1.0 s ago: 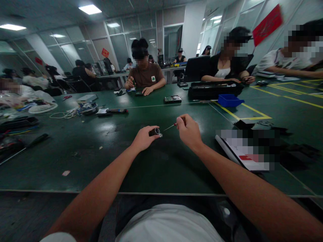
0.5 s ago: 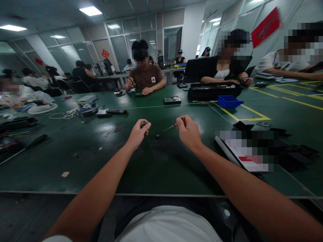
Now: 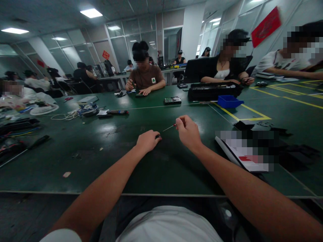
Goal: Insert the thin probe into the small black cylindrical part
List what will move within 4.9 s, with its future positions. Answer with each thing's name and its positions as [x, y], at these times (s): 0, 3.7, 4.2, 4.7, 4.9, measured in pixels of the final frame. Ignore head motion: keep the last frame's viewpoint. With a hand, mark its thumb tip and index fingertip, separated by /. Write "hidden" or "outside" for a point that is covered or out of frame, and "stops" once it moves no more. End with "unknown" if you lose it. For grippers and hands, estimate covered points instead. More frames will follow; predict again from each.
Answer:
thin metal probe with red handle: [173, 126] [171, 126] [171, 127] [169, 127] [169, 131]
small black cylindrical part: [157, 136] [43, 153] [81, 143] [117, 133] [132, 129]
left hand: [161, 138]/[160, 136] [43, 145]/[42, 144] unknown
right hand: [178, 118]/[176, 123] [174, 119]/[173, 123] [174, 120]/[173, 123] [172, 122]/[171, 124] [171, 121]/[173, 127]

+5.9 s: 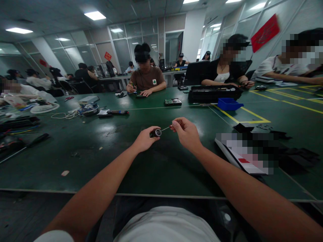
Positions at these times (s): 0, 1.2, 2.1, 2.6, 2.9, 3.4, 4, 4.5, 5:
right hand: [173, 121]/[172, 124] [174, 122]/[172, 121] [174, 120]/[174, 125] [173, 121]/[171, 127] [174, 122]/[170, 124] [180, 117]/[178, 123] [175, 120]/[174, 123] stops

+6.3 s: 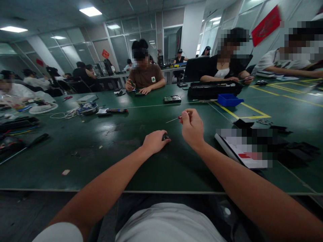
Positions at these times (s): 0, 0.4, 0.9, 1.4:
small black cylindrical part: [165, 137] [164, 137] [165, 137] [145, 126]
left hand: [170, 140]/[166, 135] [171, 139]/[166, 137] [172, 139]/[168, 138] [152, 126]/[151, 127]

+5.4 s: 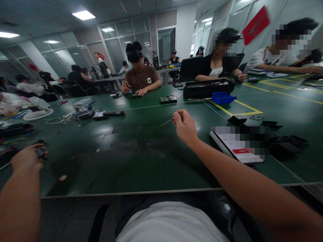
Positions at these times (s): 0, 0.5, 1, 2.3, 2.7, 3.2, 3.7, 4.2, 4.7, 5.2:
thin metal probe with red handle: [170, 120] [167, 127] [166, 123] [163, 127] [165, 126] [167, 124] stops
small black cylindrical part: hidden [99, 131] [151, 130] stops
right hand: [175, 112]/[174, 116] [168, 115]/[171, 122] [172, 114]/[170, 117] [165, 121]/[166, 124] [168, 119]/[165, 121] [175, 115]/[172, 120] [171, 115]/[169, 119] [169, 119]/[167, 124] [168, 119]/[168, 119] [174, 115]/[172, 120]

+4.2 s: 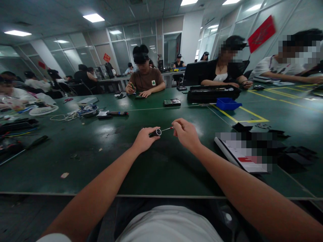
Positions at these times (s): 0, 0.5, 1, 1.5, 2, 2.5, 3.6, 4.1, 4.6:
thin metal probe with red handle: [170, 128] [170, 128] [172, 127] [171, 126] [170, 127] [173, 127] [178, 119] stops
small black cylindrical part: [155, 133] [155, 133] [156, 133] [156, 132] [156, 132] hidden [165, 138] [176, 141] [139, 133]
right hand: [174, 122]/[171, 127] [173, 122]/[172, 122] [179, 118]/[177, 123] [176, 120]/[174, 123] [175, 120]/[173, 124] [179, 118]/[177, 122] [190, 113]/[186, 115] [188, 114]/[184, 116] [186, 115]/[183, 116]

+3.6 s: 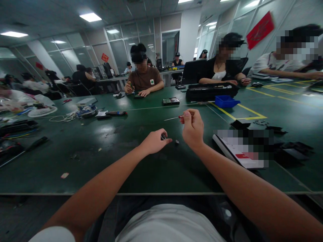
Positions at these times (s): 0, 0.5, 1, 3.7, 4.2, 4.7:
thin metal probe with red handle: [176, 118] [175, 119] [175, 119] [172, 122] [171, 122] [169, 126]
small black cylindrical part: [164, 136] [175, 140] [138, 132] hidden [52, 147] [79, 136]
left hand: [172, 140]/[168, 137] [180, 145]/[178, 142] [144, 124]/[143, 126] unknown
right hand: [187, 112]/[183, 114] [186, 113]/[182, 115] [184, 113]/[181, 115] [179, 115]/[177, 118] [179, 115]/[177, 118] [173, 117]/[172, 121]

